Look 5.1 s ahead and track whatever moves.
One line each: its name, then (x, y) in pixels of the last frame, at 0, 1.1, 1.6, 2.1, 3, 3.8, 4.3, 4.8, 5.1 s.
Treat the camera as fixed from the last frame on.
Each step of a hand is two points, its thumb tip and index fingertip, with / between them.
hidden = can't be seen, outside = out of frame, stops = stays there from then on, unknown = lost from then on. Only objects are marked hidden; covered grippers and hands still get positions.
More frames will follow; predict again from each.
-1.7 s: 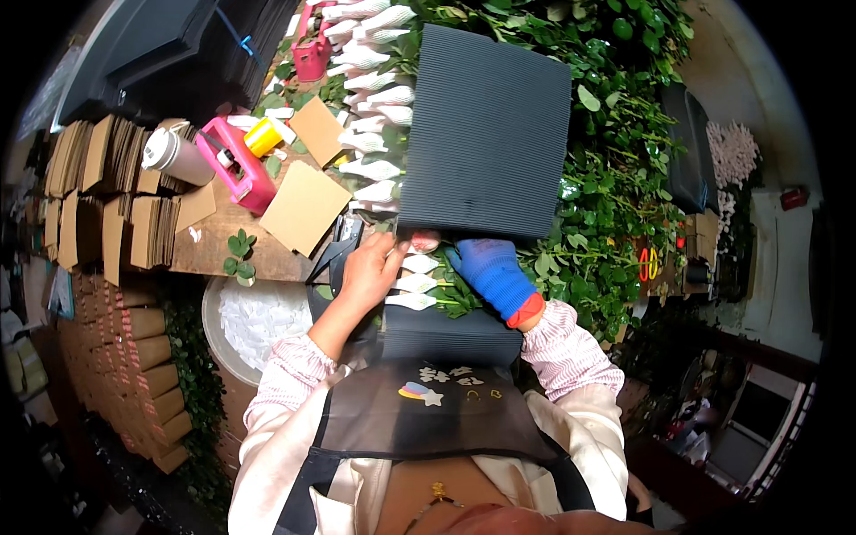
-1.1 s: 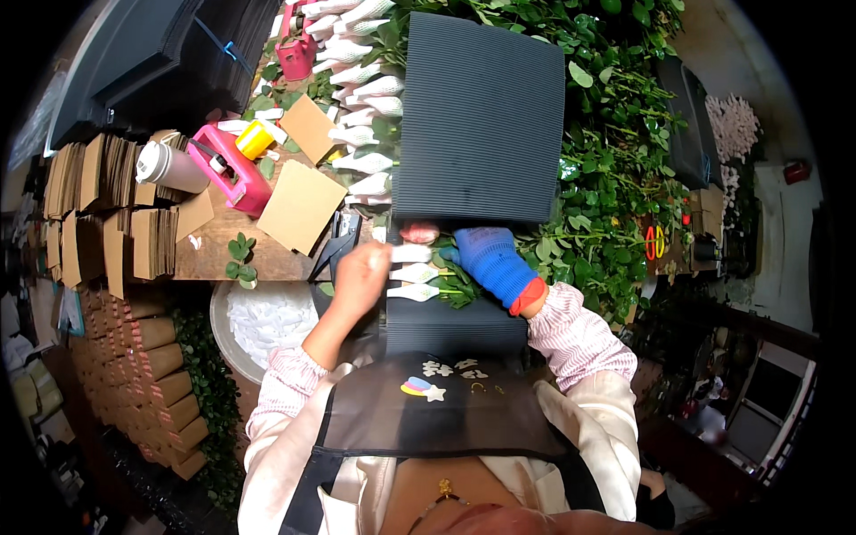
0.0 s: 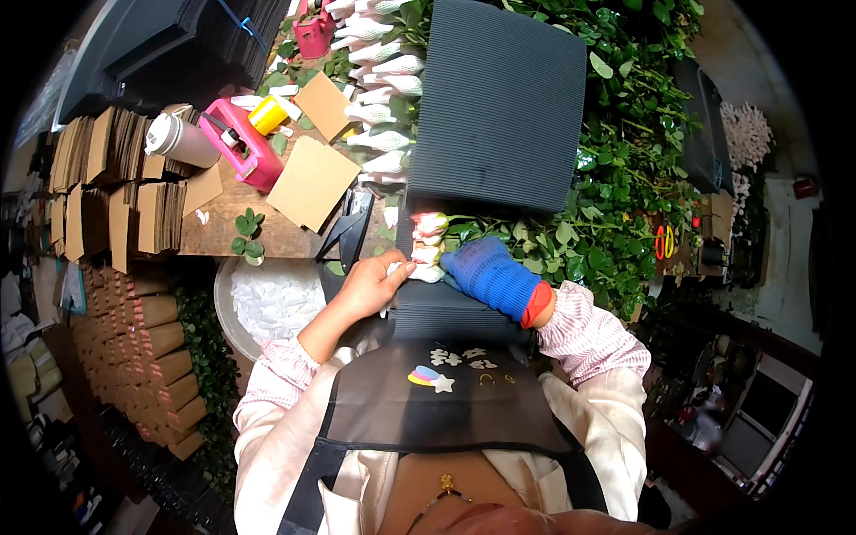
black corrugated wrapping sheet: (490, 190) (501, 187) (503, 187) (493, 190) (474, 191) (467, 252) (474, 233) (489, 222) (492, 199)
left hand: (413, 269)/(405, 275) (432, 280)/(417, 223) (437, 259)/(423, 229) (433, 248)/(411, 213) (430, 233)/(420, 212) (410, 234)/(410, 205) (454, 276)/(473, 225) (456, 257)/(483, 227) (459, 268)/(479, 235)
right hand: (455, 273)/(459, 269) (444, 267)/(450, 254) (450, 254)/(454, 233) (447, 235)/(454, 223) (443, 224)/(451, 221) (491, 270)/(485, 221) (474, 293)/(463, 254) (378, 292)/(358, 259) (326, 192)/(315, 174)

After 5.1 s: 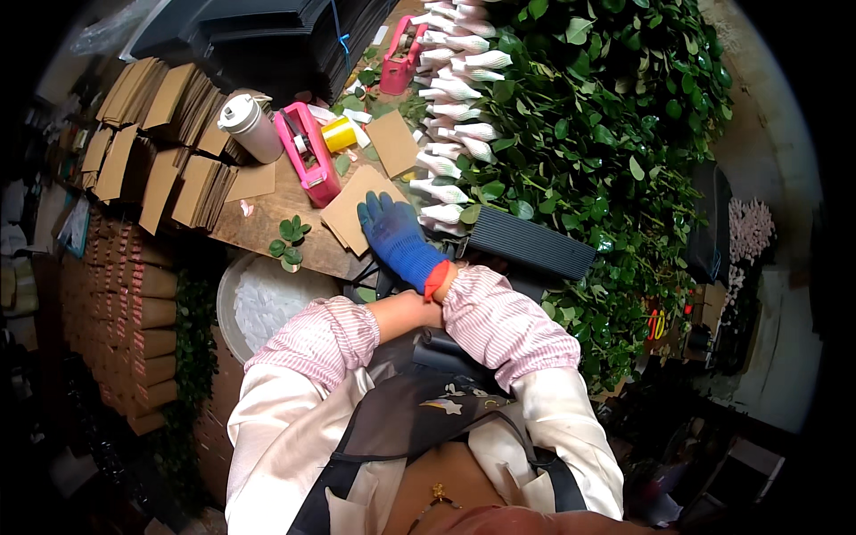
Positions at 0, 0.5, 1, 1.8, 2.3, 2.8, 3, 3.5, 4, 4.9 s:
black corrugated wrapping sheet: (518, 262) (522, 270) (503, 275) (507, 287) (513, 277) (510, 274) (509, 273) (499, 248) (507, 269) (507, 262)
brown cardboard card: (352, 209) (488, 300) (471, 290) (546, 292) stops
pink rose with leafy stem: hidden hidden hidden (614, 236) (593, 340) (584, 351) (584, 351) (584, 351) hidden hidden
pink rose with leafy stem: hidden hidden hidden hidden hidden (592, 241) (617, 225) (584, 301) (554, 325) (569, 335)
left hand: (481, 317)/(505, 291) (479, 318)/(497, 289) (444, 268)/(432, 238) (449, 304)/(457, 294) (442, 331)/(466, 263) (444, 328)/(452, 309) (442, 328)/(450, 310) (439, 325)/(452, 291) (446, 330)/(456, 256) (448, 308)/(460, 295)
right hand: (373, 223)/(365, 204) (497, 308)/(490, 296) (475, 297)/(489, 304) (568, 215)/(574, 197) (569, 344)/(565, 328) (572, 250)/(574, 240) (600, 224)/(610, 210) (563, 300)/(558, 290) (524, 329)/(518, 317) (652, 317)/(661, 298)

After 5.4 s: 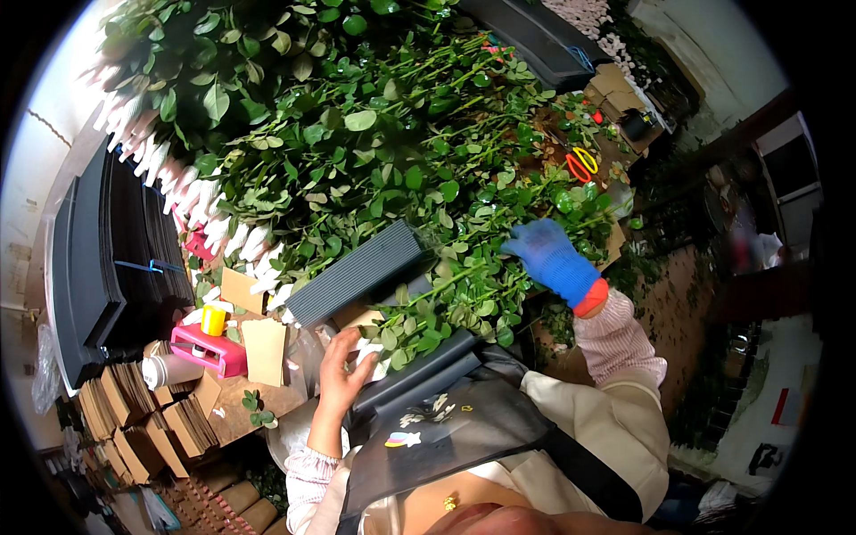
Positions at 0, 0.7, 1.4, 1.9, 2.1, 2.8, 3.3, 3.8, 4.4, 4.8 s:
black corrugated wrapping sheet: (373, 284) (369, 283) (365, 283) (366, 283) (369, 281) (363, 279) (352, 285) (360, 284) stops
pink rose with leafy stem: hidden (425, 160) (462, 274) (455, 283) (455, 283) (455, 283) hidden hidden hidden hidden
leafy stem without a bloom: hidden hidden hidden hidden hidden (422, 143) (446, 236) (438, 271) (604, 241) hidden
left hand: (375, 357)/(361, 331) (366, 343)/(362, 333) (361, 345)/(335, 318) (363, 345)/(347, 321) stops
right hand: (522, 251)/(504, 244) (467, 161)/(448, 142) (499, 257)/(484, 247) (428, 213)/(415, 202) (421, 218)/(415, 209) (425, 161)/(425, 156) (529, 190)/(513, 174) (466, 264)/(446, 239) (661, 224)/(653, 209) (417, 173)/(412, 164)

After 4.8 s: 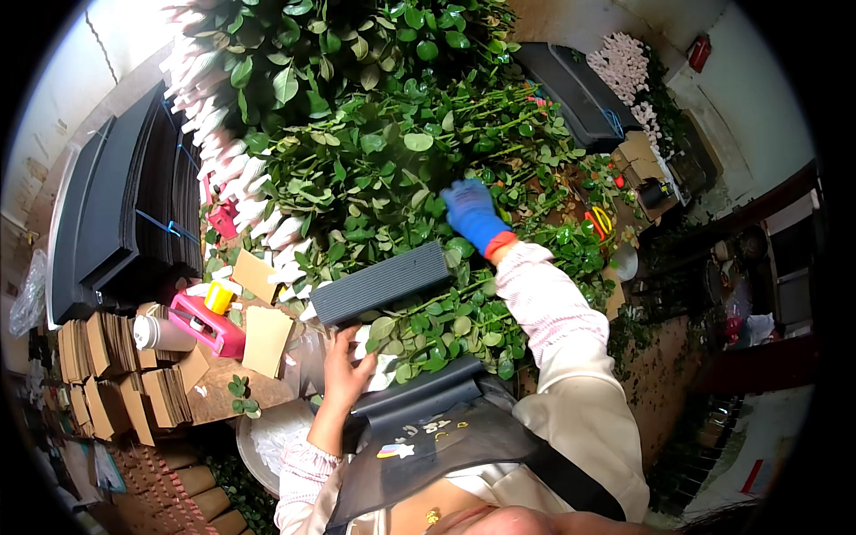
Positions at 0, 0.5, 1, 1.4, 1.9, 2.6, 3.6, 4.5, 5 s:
pink rose with leafy stem: (452, 194) (471, 191) (478, 167) (491, 278) (444, 298) (439, 291) (438, 302) (428, 301) (428, 301)
white mesh bud sleeves: hidden hidden hidden hidden (366, 326) (338, 344) (318, 364) (359, 398) (308, 430)
left hand: (373, 355)/(358, 328) (373, 357)/(357, 332) (369, 356)/(354, 331) (373, 356)/(360, 334) (377, 351)/(364, 329) (321, 350)/(321, 354) (314, 361)/(320, 374) (372, 384)/(364, 382) (308, 420)/(302, 429)
right hand: (447, 204)/(443, 195) (476, 200)/(471, 186) (538, 172)/(528, 151) (563, 249)/(556, 236) (401, 322)/(409, 309) (401, 323)/(418, 312) (401, 338)/(412, 316) (409, 378)/(403, 358) (418, 364)/(419, 361)

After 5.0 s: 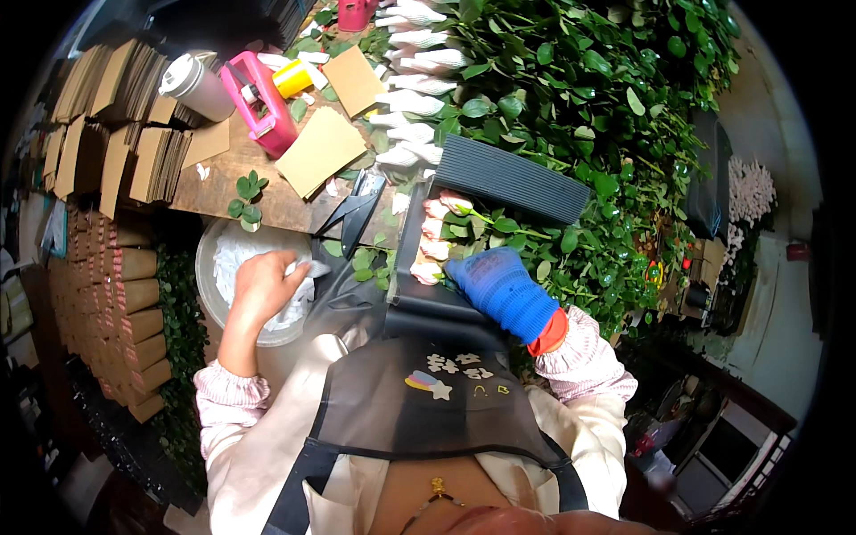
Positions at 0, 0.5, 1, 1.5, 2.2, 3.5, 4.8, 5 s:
black corrugated wrapping sheet: (506, 197) (505, 195) (504, 197) (507, 195) (508, 196) (499, 190) (490, 246) (473, 239)
left hand: (311, 264)/(296, 269) (429, 281)/(423, 214) (432, 277)/(427, 215) (436, 263)/(430, 221) (439, 246)/(429, 225) (441, 225)/(429, 205) (422, 209)/(424, 183) (406, 209)/(406, 193)
right hand: (464, 277)/(464, 273) (463, 276)/(470, 264) (455, 267)/(462, 255) (457, 249)/(467, 234) (459, 236)/(470, 215) (460, 230)/(458, 200) (515, 320)/(507, 285) (468, 251)/(481, 221)

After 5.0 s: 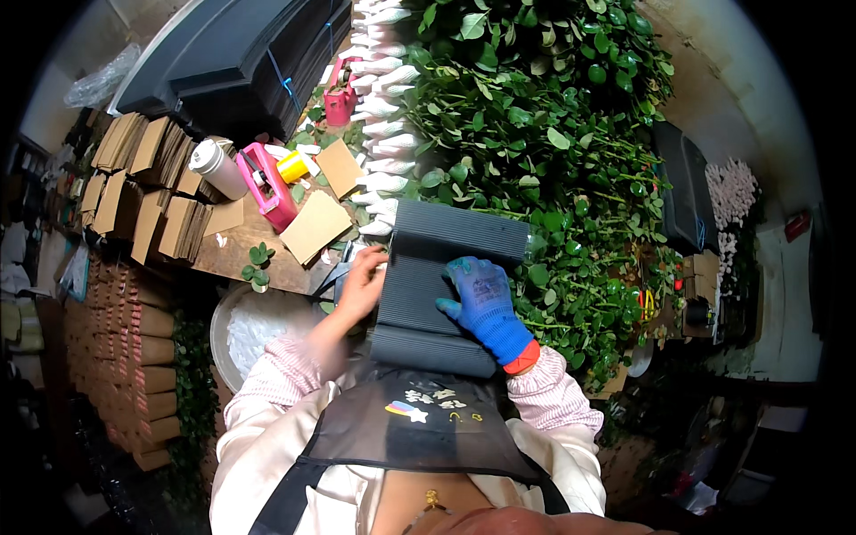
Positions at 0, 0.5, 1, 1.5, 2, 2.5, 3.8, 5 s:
black corrugated wrapping sheet: (441, 289) (456, 281) (476, 261) (479, 245) (473, 272) (459, 281) (447, 288) (453, 283)
brown cardboard card: (316, 226) (316, 226) (308, 231) (363, 262) (437, 295) (422, 291) stops
pink rose with leafy stem: hidden hidden hidden hidden hidden hidden (596, 179) (561, 125)
left hand: (389, 273)/(389, 259) (432, 312)/(445, 268) (425, 329)/(440, 295) (429, 317)/(437, 293) (423, 305)/(434, 279) (380, 280)/(390, 264) (398, 305)/(405, 297) (400, 305)/(410, 297)
right hand: (442, 302)/(451, 275) (444, 321)/(451, 309) (326, 235)/(320, 218) (403, 269)/(394, 246) (452, 309)/(460, 322) (436, 305)/(445, 325) (545, 179)/(548, 165) (540, 142)/(540, 135)

